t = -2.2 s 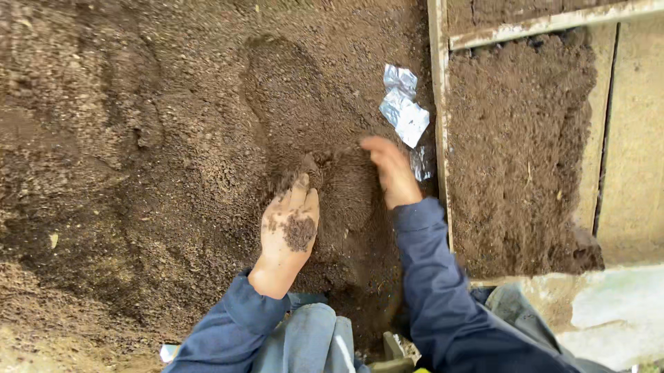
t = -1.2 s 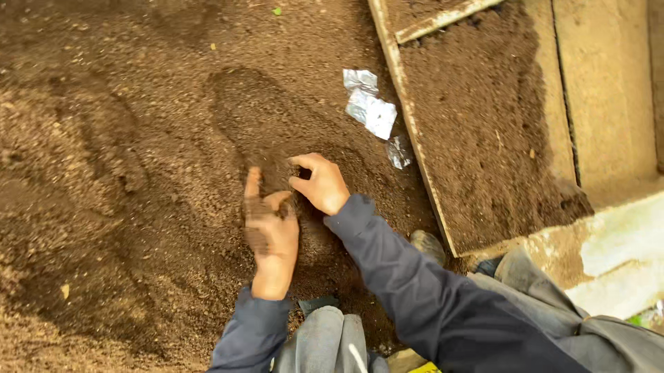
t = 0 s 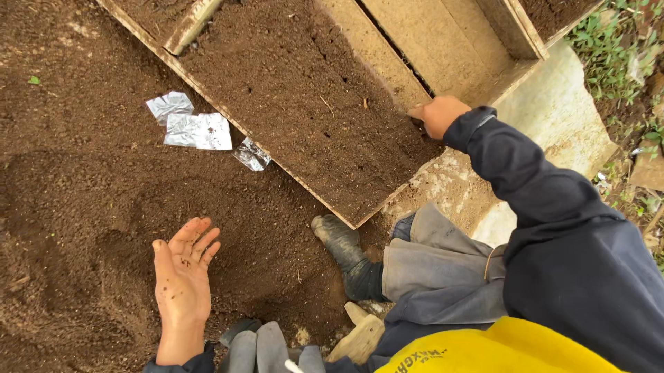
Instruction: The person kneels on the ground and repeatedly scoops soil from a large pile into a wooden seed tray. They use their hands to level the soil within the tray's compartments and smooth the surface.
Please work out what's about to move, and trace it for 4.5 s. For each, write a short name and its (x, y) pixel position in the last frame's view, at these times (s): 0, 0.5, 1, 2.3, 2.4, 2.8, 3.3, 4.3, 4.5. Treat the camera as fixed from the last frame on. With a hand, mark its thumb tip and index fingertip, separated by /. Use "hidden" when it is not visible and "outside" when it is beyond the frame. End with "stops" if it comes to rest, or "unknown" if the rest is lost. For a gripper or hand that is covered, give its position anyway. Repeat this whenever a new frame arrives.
small clear plastic bag: (169, 106) (169, 106) (141, 229) (138, 254) (129, 257) (106, 263) (124, 268) (116, 244) (112, 251)
left hand: (157, 249)/(197, 224) (68, 303)/(132, 259) (81, 291)/(37, 271) (133, 280)/(137, 279) (122, 281)/(127, 279) (90, 278)/(92, 286) (117, 289)/(106, 280) (115, 281)/(112, 278) (82, 286)/(72, 284)
right hand: (433, 125)/(412, 118) (215, 110)/(190, 99) (117, 253)/(73, 218) (108, 190)/(92, 189) (113, 203)/(106, 204) (113, 179)/(99, 178) outside (129, 242)/(120, 230) (118, 256)/(91, 243)

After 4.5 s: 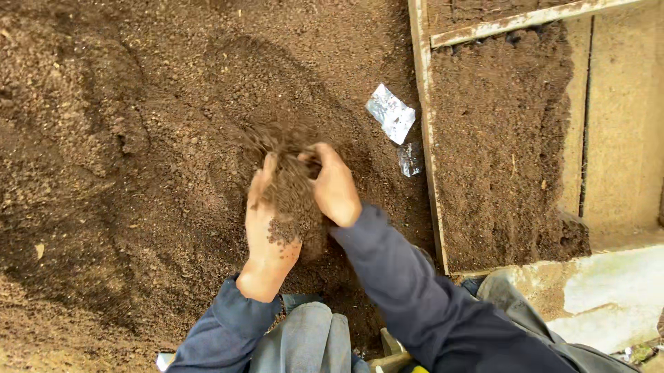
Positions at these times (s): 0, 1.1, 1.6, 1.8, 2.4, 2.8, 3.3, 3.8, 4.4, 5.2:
small clear plastic bag: (297, 171) (318, 213) (574, 212) (574, 219) hidden hidden hidden hidden hidden hidden
small clear plastic bag: (383, 105) (383, 105) (383, 105) (383, 105) (384, 110) (347, 169) (318, 206) (319, 203) (292, 179) (290, 181)
left hand: (293, 194)/(285, 187) (293, 195)/(313, 186) (404, 206)/(375, 178) (399, 207)/(386, 184) (354, 212)/(358, 196) (355, 197)/(337, 159) (318, 198)/(318, 195) (313, 195)/(320, 193) (300, 197)/(302, 194) (302, 193)/(296, 199)
right hand: (313, 183)/(300, 157) (332, 232)/(329, 198) (566, 225)/(554, 214) (585, 219)/(572, 211) (403, 110)/(404, 68) (370, 166)/(362, 122) (317, 202)/(314, 198) (320, 197)/(318, 183) (374, 181)/(369, 166) (312, 89)/(300, 96)

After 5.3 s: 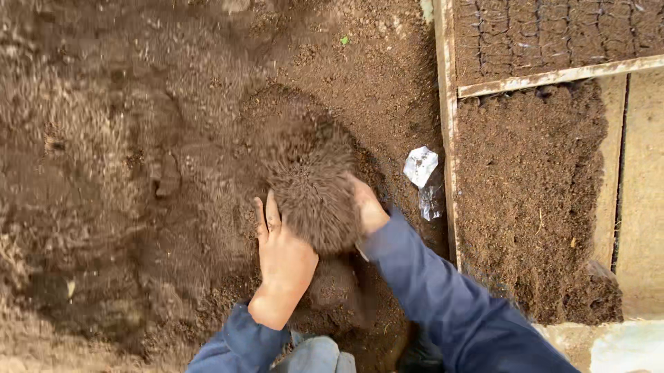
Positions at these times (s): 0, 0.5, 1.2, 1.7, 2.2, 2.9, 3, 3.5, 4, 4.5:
small clear plastic bag: (306, 216) (299, 218) hidden hidden hidden (410, 249) (464, 277) (597, 265) hidden hidden
small clear plastic bag: (431, 202) (431, 202) (431, 202) (431, 202) (431, 202) (431, 202) (431, 202) (431, 202) (431, 191) (431, 181)
left hand: (314, 228)/(307, 244) (296, 249)/(298, 229) (322, 253)/(317, 229) (327, 244)/(330, 228) (297, 227)/(294, 204) (357, 232)/(364, 211) (400, 245)/(380, 219) (413, 254)/(413, 241) (383, 270)/(388, 255) (379, 263)/(388, 221)
right hand: (332, 169)/(312, 173) (285, 125)/(271, 127) (349, 207)/(339, 186) (338, 206)/(328, 185) (339, 218)/(320, 211) (401, 265)/(404, 228) (455, 278)/(451, 240) (591, 275)/(587, 251) (420, 200)/(427, 192) (418, 201)/(425, 191)

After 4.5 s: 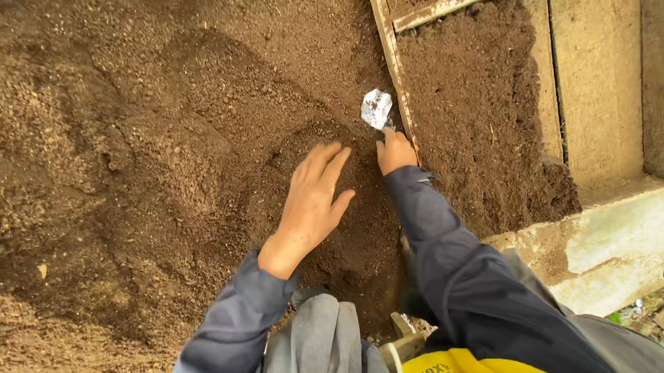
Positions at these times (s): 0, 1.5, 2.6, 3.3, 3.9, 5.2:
small clear plastic bag: (390, 126) (283, 174) hidden hidden hidden (322, 174)
left hand: (347, 196)/(347, 155) (283, 184)/(284, 181) (271, 173)/(270, 162) (282, 181)/(275, 160) (286, 187)/(280, 185) (313, 173)/(305, 146)
right hand: (381, 146)/(385, 135) (332, 159)/(330, 147) (276, 154)/(255, 138) (313, 166)/(300, 153) (314, 157)/(310, 153) (336, 195)/(339, 163)

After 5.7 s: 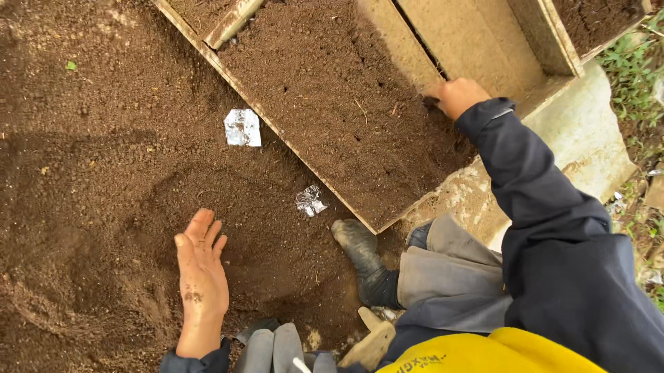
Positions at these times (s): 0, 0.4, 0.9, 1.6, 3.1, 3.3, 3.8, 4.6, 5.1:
small clear plastic bag: (310, 201) (310, 201) (249, 202) (205, 260) hidden (169, 236) hidden hidden (170, 218)
left hand: (177, 246)/(199, 214) (160, 248)/(200, 220) (187, 271)/(171, 243) (120, 296)/(133, 289) (127, 293)/(117, 263) (112, 283)/(106, 254) (134, 268)/(108, 244) (128, 251)/(120, 237) (160, 248)/(139, 244)
right hand: (441, 102)/(423, 92) (410, 124)/(403, 98) (221, 222)/(221, 194) (191, 237)/(188, 226) (78, 204)/(38, 210) (71, 175)/(70, 182) (116, 230)/(101, 225) (168, 195)/(153, 183) (123, 235)/(112, 213)

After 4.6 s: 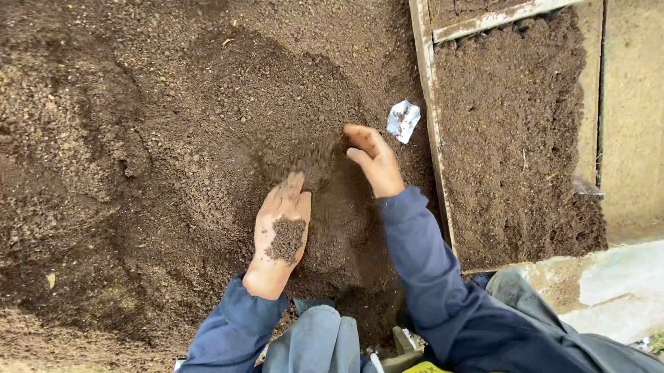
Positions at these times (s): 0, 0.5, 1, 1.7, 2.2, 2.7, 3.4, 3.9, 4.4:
small clear plastic bag: hidden (289, 172) (346, 191) (570, 182) hidden hidden hidden hidden hidden
small clear plastic bag: hidden hidden hidden hidden (394, 131) (373, 209) (319, 176) (335, 216) hidden
small clear plastic bag: hidden hidden hidden hidden hidden (372, 211) (387, 137) (389, 117) (389, 117)
left hand: (313, 196)/(304, 179) (299, 199)/(282, 186) (330, 188)/(347, 183) (400, 202)/(396, 189) (358, 210)/(370, 207) (373, 209)/(370, 204) (304, 188)/(309, 189) (327, 229)/(324, 242) (288, 202)/(297, 187)
right hand: (340, 159)/(335, 142) (302, 178)/(301, 153) (350, 223)/(358, 181) (578, 194)/(565, 176) (402, 125)/(401, 120) (376, 206)/(377, 191) (402, 147)/(411, 117) (327, 203)/(323, 202) (342, 142)/(325, 155)

